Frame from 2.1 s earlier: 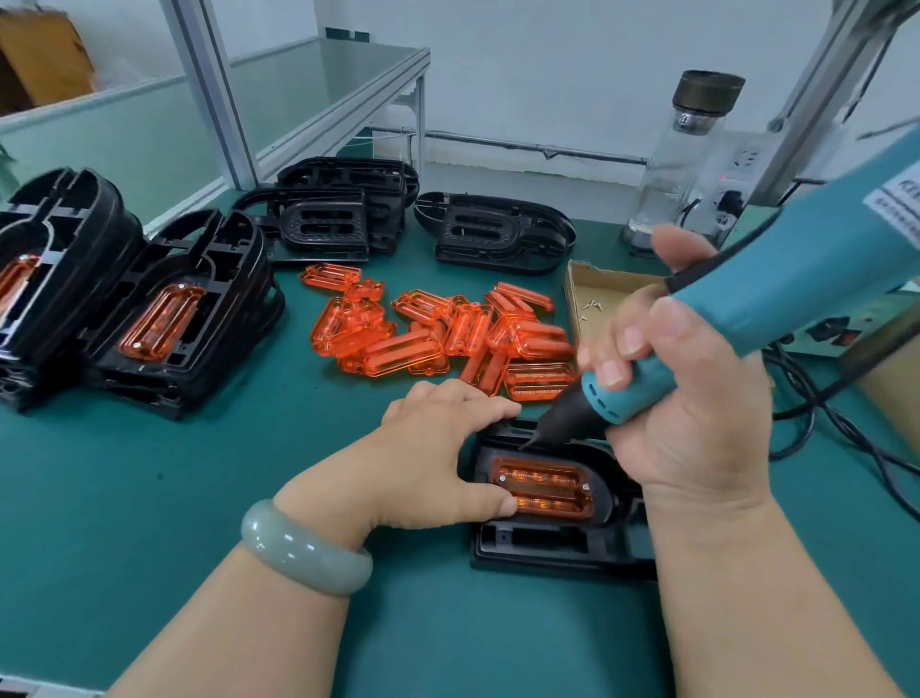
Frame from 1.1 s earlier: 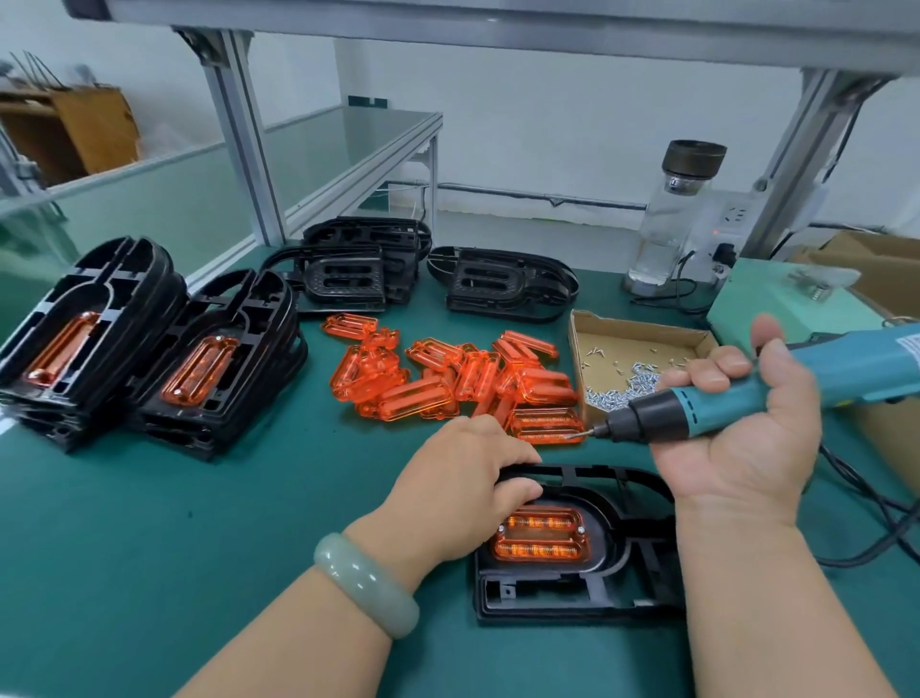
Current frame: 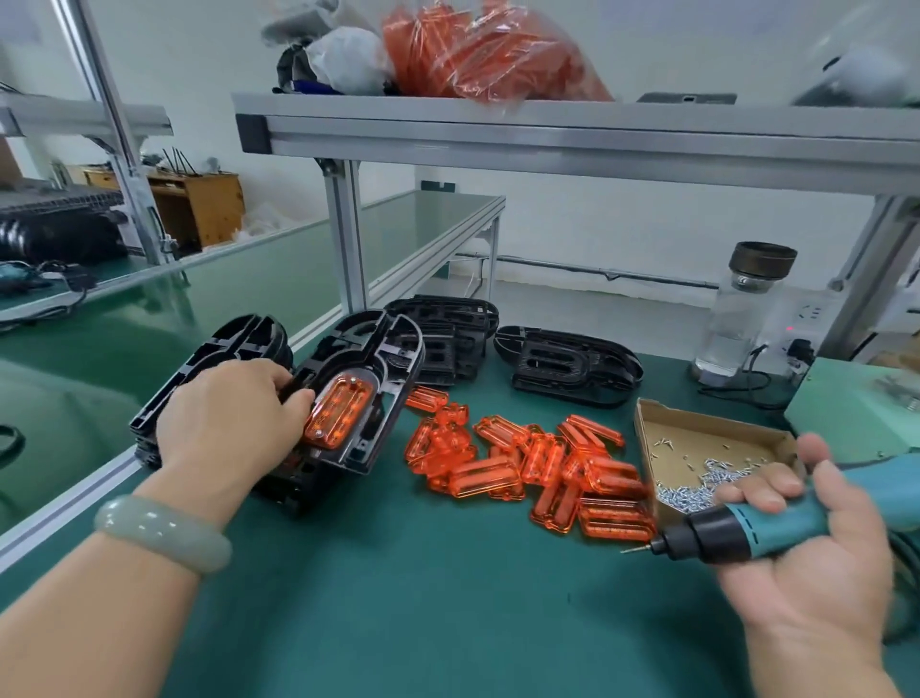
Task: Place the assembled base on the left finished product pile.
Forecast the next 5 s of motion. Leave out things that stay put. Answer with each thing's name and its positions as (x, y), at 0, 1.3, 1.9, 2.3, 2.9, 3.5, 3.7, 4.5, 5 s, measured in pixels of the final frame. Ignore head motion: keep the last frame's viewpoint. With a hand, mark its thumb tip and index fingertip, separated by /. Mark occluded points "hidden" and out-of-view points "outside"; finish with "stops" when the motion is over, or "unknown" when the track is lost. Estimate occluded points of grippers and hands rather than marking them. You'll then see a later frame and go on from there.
teal electric screwdriver: (798, 515) (801, 512) (812, 507) (807, 505) (810, 508) (826, 513) (836, 517) (862, 521) (849, 519)
black base with orange reflector fitted: (349, 394) (324, 392) (316, 393) stops
black plastic base frame: (568, 361) (568, 361) (568, 361) (568, 361) (552, 366) (520, 390) (531, 420) (526, 582) (556, 604)
left hand: (307, 381)/(293, 375) (355, 382)/(359, 373) (529, 403)/(534, 387) (530, 408)/(548, 382) (532, 371)/(536, 377) (482, 361)/(496, 366) (489, 374)/(505, 380) (524, 507)/(526, 509) (558, 555)/(569, 504)
right hand: (809, 465)/(818, 449) (799, 461)/(803, 445) (791, 465)/(789, 442) (784, 465)/(777, 439) (785, 464)/(784, 442) (795, 462)/(802, 451) (804, 464)/(812, 454) (842, 467)/(845, 458) (833, 464)/(830, 454)

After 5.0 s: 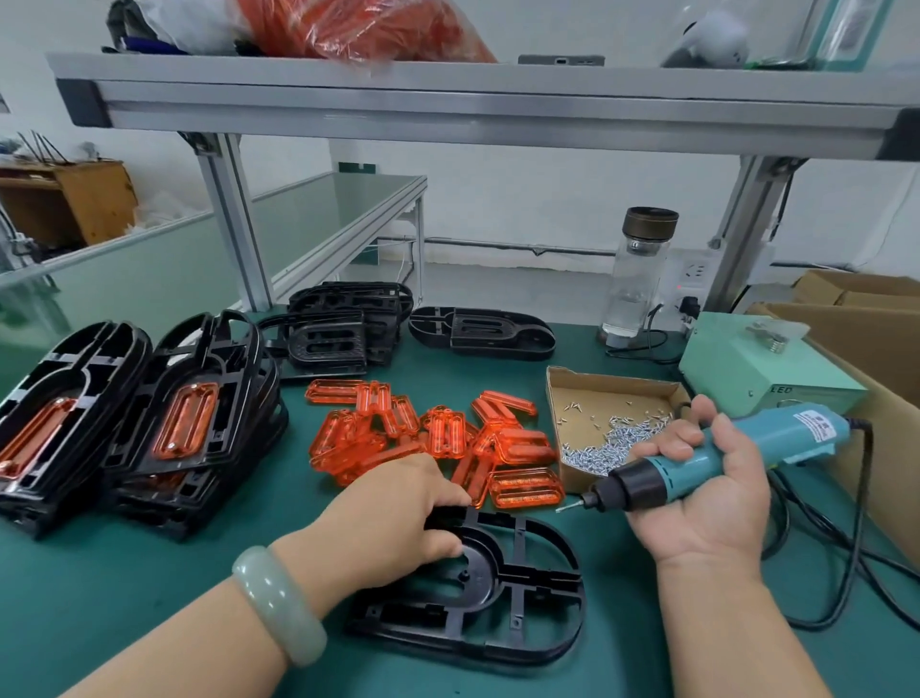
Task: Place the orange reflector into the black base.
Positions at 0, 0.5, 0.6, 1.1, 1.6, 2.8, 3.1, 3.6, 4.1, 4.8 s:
teal electric screwdriver: (719, 458) (701, 459) (698, 458) (694, 460) (690, 458) (689, 457) (686, 455) (685, 456) (684, 458) (694, 457)
black plastic base frame: (467, 583) (469, 583) (469, 583) (469, 583) (469, 583) (469, 583) (469, 583) (469, 583) (469, 583) (480, 569)
orange reflector: (388, 458) (393, 453) (395, 455) (430, 421) (465, 478) (432, 552) (440, 568) (440, 572) (438, 574) (450, 564)
left hand: (470, 533)/(480, 481) (398, 461)/(388, 420) (396, 463)/(386, 423) (401, 414)/(450, 440) (438, 480)/(484, 497) (443, 504)/(455, 513) (450, 521)/(463, 522) (439, 529)/(448, 531) (428, 558)/(448, 553) (448, 543)/(470, 536)
right hand: (704, 410)/(702, 400) (690, 411)/(686, 399) (687, 410)/(683, 399) (684, 411)/(679, 400) (679, 411)/(674, 401) (675, 409)/(671, 405) (672, 411)/(665, 404) (670, 410)/(664, 404) (668, 409)/(661, 403) (682, 409)/(676, 401)

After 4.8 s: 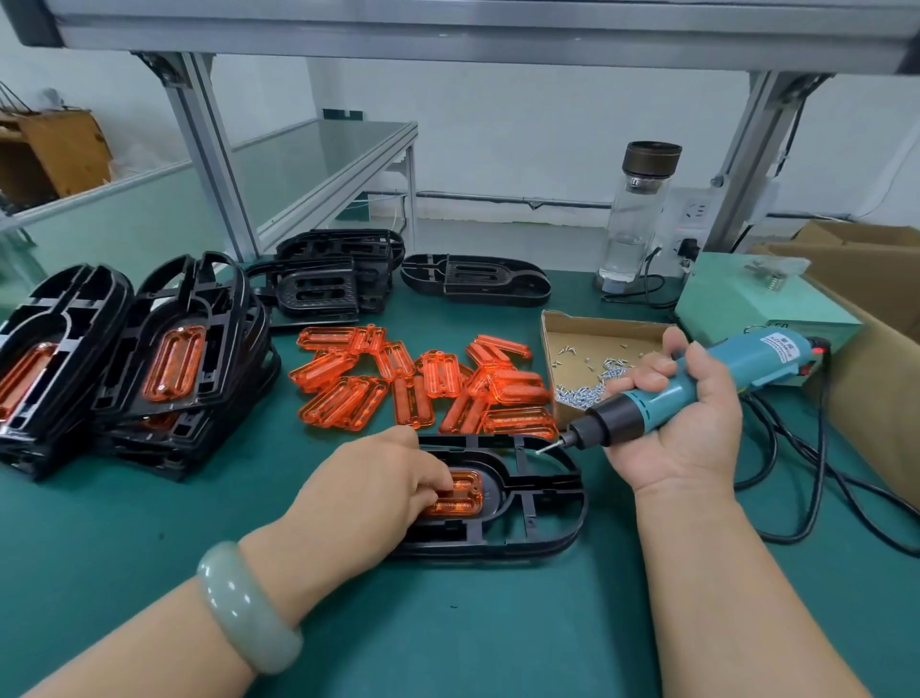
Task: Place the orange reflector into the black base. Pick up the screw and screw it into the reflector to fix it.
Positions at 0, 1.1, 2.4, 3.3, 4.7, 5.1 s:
teal electric screwdriver: (687, 389) (714, 392) (684, 388) (669, 393) (678, 387) (699, 377)
black plastic base frame: (474, 498) (500, 489) stops
small silver screw: hidden hidden (454, 383) (498, 425) (499, 434) (519, 460)
left hand: (444, 476)/(464, 470) (569, 366)/(578, 347) (445, 376)/(454, 367) (486, 415)/(498, 419) (482, 404)/(485, 400) (473, 493)/(484, 483)
right hand: (677, 342)/(671, 334) (716, 344)/(703, 333) (663, 341)/(668, 337) (650, 333)/(654, 352) (665, 334)/(668, 335) (665, 333)/(669, 331)

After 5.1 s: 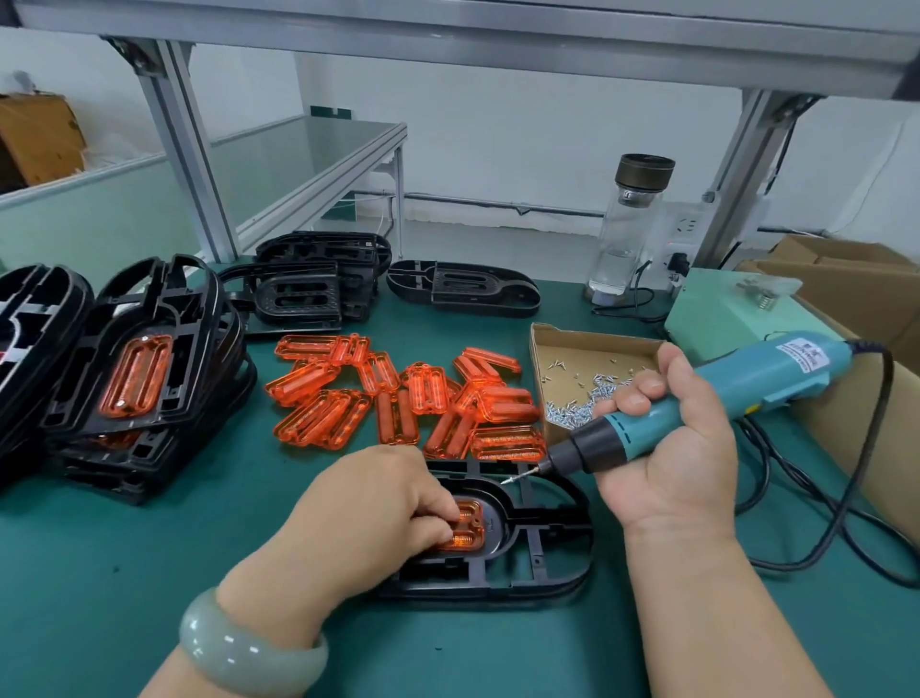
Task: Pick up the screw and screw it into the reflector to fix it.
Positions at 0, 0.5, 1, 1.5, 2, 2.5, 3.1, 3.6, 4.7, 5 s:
teal electric screwdriver: (697, 403) (706, 376) (688, 362) (688, 349) (636, 327) (614, 327) (605, 332) (665, 348) (736, 377) (735, 373)
orange reflector: (448, 525) (487, 528) (489, 530) (488, 530) (488, 528) (487, 528) (487, 528) (489, 526) (476, 527) (476, 527)
small silver screw: (507, 481) (524, 505) (517, 519) stops
left hand: (460, 521)/(471, 510) (492, 524)/(505, 516) (492, 524)/(503, 522) (490, 525)/(503, 519) (489, 525)/(501, 517) (491, 521)/(504, 512) (492, 521)/(503, 511) (491, 523)/(505, 511) (577, 382)/(569, 382) (567, 389)/(555, 397)
right hand: (662, 356)/(667, 354) (646, 349)/(649, 344) (613, 353)/(616, 343) (594, 354)/(598, 339) (538, 361)/(542, 334) (522, 364)/(524, 344) (508, 382)/(513, 357) (559, 380)/(557, 347) (667, 351)/(681, 345) (660, 352)/(675, 345)

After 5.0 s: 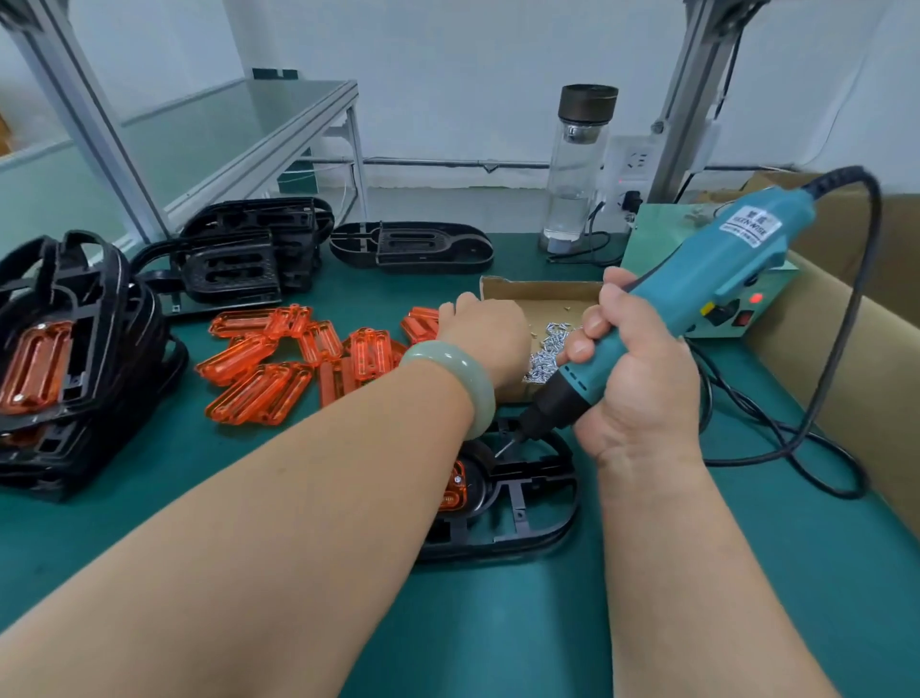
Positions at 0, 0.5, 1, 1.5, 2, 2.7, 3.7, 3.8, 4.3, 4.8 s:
teal electric screwdriver: (668, 302) (661, 305) (658, 324) (651, 339) (634, 349) (624, 349) (634, 341) (641, 341) (613, 323) (581, 309)
black plastic base frame: (469, 491) (469, 491) (469, 491) (469, 491) (469, 491) (469, 491) (469, 491) (469, 491) (493, 502) (505, 505)
small silver screw: hidden hidden hidden (391, 378) (431, 407) (433, 415) (434, 412) (433, 419) (423, 460) (418, 492)
left hand: (516, 341)/(505, 350) (464, 279)/(472, 301) (501, 273)/(510, 284) (387, 387)/(391, 375) (414, 413)/(432, 396) (425, 416)/(451, 414) (426, 408)/(428, 397) (392, 413)/(395, 394) (423, 525)/(425, 407) (441, 529)/(434, 410)
right hand: (595, 289)/(607, 279) (591, 289)/(603, 279) (608, 283)/(615, 279) (625, 286)/(633, 299) (621, 292)/(624, 308) (603, 289)/(607, 301) (597, 289)/(610, 289) (598, 288)/(611, 289) (548, 296)/(561, 288) (500, 314)/(510, 293)

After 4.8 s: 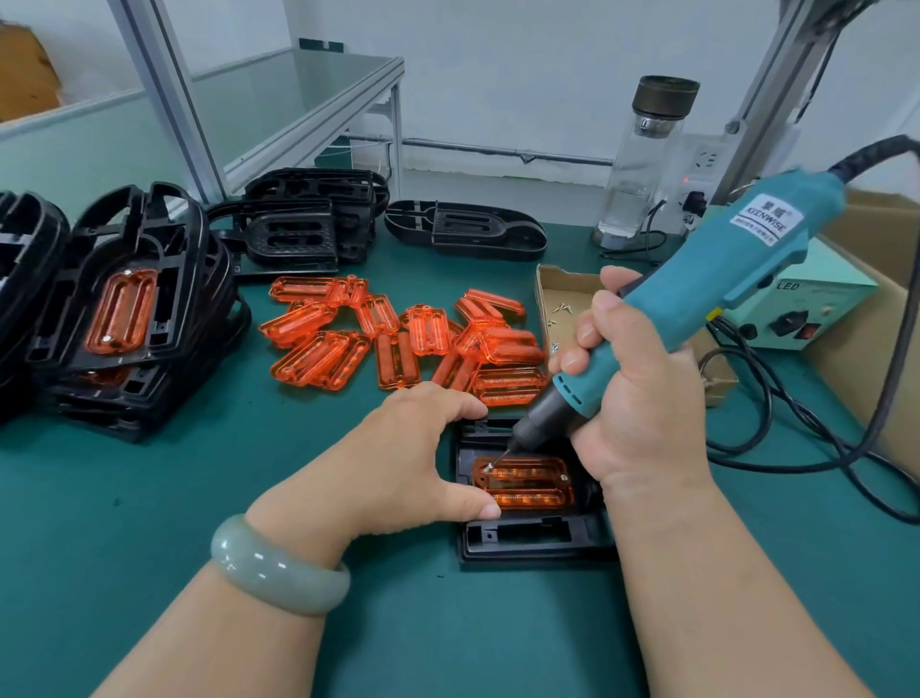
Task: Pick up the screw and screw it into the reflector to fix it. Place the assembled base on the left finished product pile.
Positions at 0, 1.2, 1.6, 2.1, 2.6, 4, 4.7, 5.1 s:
teal electric screwdriver: (676, 302) (660, 274) (587, 244) (567, 248) (605, 265) (770, 341) (729, 344) (711, 346)
black plastic base frame: (553, 492) (553, 493) (554, 494) (554, 497) (552, 495) (569, 498) (185, 537) (82, 550)
orange reflector: (522, 484) (522, 484) (522, 484) (522, 484) (522, 484) (525, 500) (129, 539) outside
left hand: (500, 507)/(496, 391) (500, 507)/(494, 396) (510, 504)/(524, 451) (510, 503)/(505, 424) (515, 504)/(530, 464) (563, 444)/(566, 392) (216, 463)/(252, 437) (270, 499)/(269, 439)
right hand: (588, 300)/(599, 280) (539, 305)/(551, 272) (478, 315)/(477, 254) (459, 332)/(459, 277) (489, 329)/(497, 279) (790, 279)/(794, 281) (777, 283)/(767, 287) (754, 285)/(741, 288)

